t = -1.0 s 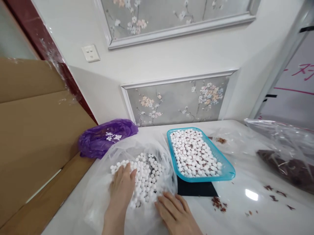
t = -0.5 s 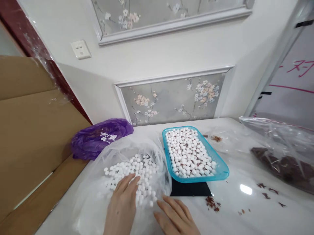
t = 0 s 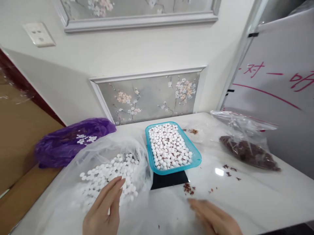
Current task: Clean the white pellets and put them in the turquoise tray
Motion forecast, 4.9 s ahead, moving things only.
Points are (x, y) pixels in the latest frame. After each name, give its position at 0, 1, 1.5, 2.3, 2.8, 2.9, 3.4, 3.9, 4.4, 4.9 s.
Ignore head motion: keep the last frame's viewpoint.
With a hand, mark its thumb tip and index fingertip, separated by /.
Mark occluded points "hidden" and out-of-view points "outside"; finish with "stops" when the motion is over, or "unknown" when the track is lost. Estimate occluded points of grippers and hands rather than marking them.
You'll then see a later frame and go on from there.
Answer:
left hand: (118, 194)/(123, 182) (166, 185)/(172, 193) (171, 188)/(172, 183) (167, 185)/(171, 195) (168, 186)/(172, 194) (169, 186)/(172, 194) (171, 189)/(173, 195) (172, 190)/(173, 194) (169, 186)/(173, 190) (173, 192)/(175, 196)
right hand: (204, 211)/(188, 200) (176, 192)/(175, 198) (179, 189)/(179, 197) (177, 190)/(176, 200) (176, 191)/(176, 200) (176, 191)/(176, 200) (176, 191)/(177, 201) (174, 191)/(176, 198) (176, 189)/(173, 191) (173, 190)/(177, 195)

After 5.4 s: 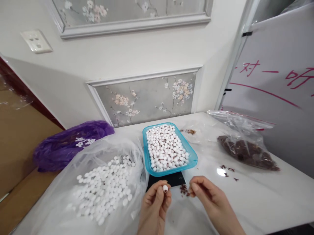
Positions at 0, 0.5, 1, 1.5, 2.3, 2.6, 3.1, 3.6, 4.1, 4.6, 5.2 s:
white pellet: (165, 189) (166, 166) hidden hidden hidden hidden hidden hidden hidden hidden hidden
white pellet: hidden hidden hidden hidden (168, 195) (169, 197) (170, 199) (170, 200) (167, 195) (165, 196) (170, 189)
left hand: (164, 186)/(166, 183) (168, 167)/(168, 162) (129, 178)/(133, 175) (128, 188)/(130, 182) (166, 190)/(170, 199) (166, 190)/(170, 200) (168, 194)/(171, 202) (169, 196)/(172, 203) (167, 193)/(169, 191) (170, 198)/(167, 194) (176, 194)/(171, 185)
right hand: (193, 184)/(192, 188) (189, 191)/(185, 192) (195, 191)/(193, 191) (195, 194)/(194, 192) (176, 196)/(176, 204) (176, 196)/(176, 205) (178, 195)/(178, 207) (174, 199)/(175, 207) (189, 187)/(187, 185) (197, 187)/(196, 187) (185, 187)/(182, 184)

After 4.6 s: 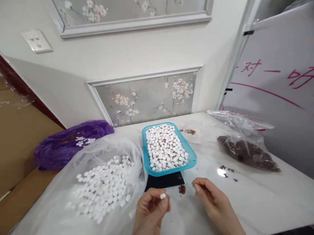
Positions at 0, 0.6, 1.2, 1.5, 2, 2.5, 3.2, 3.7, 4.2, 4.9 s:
white pellet: (163, 196) (168, 189) hidden hidden hidden hidden hidden hidden hidden hidden
left hand: (168, 198)/(165, 194) (174, 194)/(169, 185) (146, 166)/(147, 153) (125, 193)/(131, 188) (126, 189)/(131, 185) (169, 195)/(168, 187) (171, 191)/(170, 189) (168, 191)/(171, 190) (169, 192)/(170, 195) (170, 193)/(171, 197)
right hand: (196, 187)/(195, 187) (184, 187)/(180, 184) (187, 189)/(184, 190) (188, 191)/(183, 189) (192, 193)/(186, 188) (190, 190)/(185, 187) (179, 198)/(180, 204) (175, 195)/(174, 200) (176, 196)/(176, 202) (179, 194)/(177, 203)

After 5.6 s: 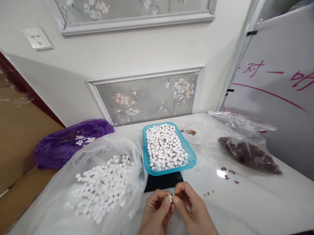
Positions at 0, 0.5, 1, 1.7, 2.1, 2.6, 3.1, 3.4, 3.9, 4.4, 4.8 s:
white pellet: hidden hidden hidden hidden hidden hidden hidden (127, 188) (159, 197) (166, 198) (167, 201)
left hand: (170, 197)/(170, 198) (169, 193)/(169, 188) (171, 196)/(170, 192) (170, 159)/(158, 146) (121, 174)/(128, 165) (114, 179)/(118, 169) (118, 182)/(120, 173) (123, 181)/(129, 181) (160, 192)/(162, 193) (163, 191)/(168, 201) (165, 195)/(168, 203)
right hand: (174, 196)/(176, 199) (195, 185)/(195, 183) (189, 197)/(185, 200) (190, 198)/(188, 200) (191, 199)/(188, 196) (193, 200)/(190, 197) (196, 198)/(193, 198) (190, 197)/(189, 199) (175, 201)/(176, 208) (176, 199)/(173, 207) (174, 199)/(173, 210)

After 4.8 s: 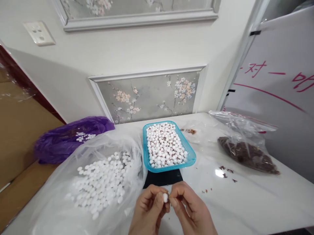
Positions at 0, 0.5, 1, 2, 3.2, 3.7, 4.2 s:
white pellet: (165, 197) (166, 196) (165, 191) (162, 189) (162, 194) (164, 198) hidden
left hand: (164, 191)/(167, 199) (164, 191)/(167, 197) (164, 188)/(166, 184) (166, 191)/(163, 186) (169, 193)/(167, 193) (169, 201)/(165, 189) unknown
right hand: (173, 195)/(171, 206) (171, 195)/(170, 199) (179, 189)/(179, 191) (186, 180)/(181, 180) (185, 180)/(184, 185) stops

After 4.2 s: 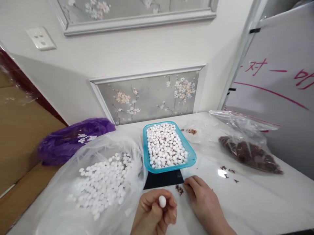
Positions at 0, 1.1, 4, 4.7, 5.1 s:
white pellet: hidden hidden (166, 202) (158, 188) (164, 190)

